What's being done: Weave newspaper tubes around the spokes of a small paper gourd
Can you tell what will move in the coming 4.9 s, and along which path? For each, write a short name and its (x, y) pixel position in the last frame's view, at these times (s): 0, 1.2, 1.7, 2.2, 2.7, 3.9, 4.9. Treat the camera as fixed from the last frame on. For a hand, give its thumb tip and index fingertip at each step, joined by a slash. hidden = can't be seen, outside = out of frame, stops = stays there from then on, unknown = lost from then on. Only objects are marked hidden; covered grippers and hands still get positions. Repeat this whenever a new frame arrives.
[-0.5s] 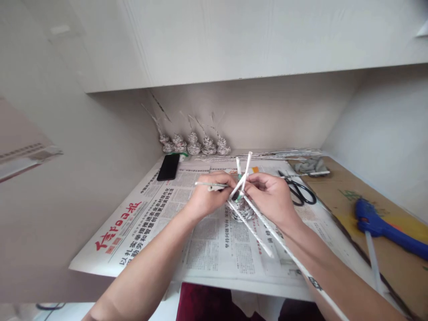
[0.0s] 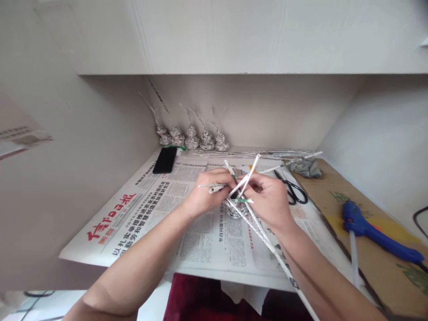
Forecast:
woven newspaper gourd with long spokes: (238, 204) (229, 201) (235, 195) (236, 195) (237, 199) (231, 186) (229, 188)
left hand: (229, 185)/(236, 191) (233, 186)/(227, 178) (233, 181)/(223, 180) (233, 183)/(225, 183) (236, 181)/(224, 180) (225, 176)/(220, 174) (226, 180)/(225, 178)
right hand: (241, 184)/(236, 180) (232, 183)/(233, 181) (235, 175)/(237, 178) (235, 176)/(235, 178) (235, 180)/(238, 181) (224, 192)/(229, 174) (228, 191)/(230, 176)

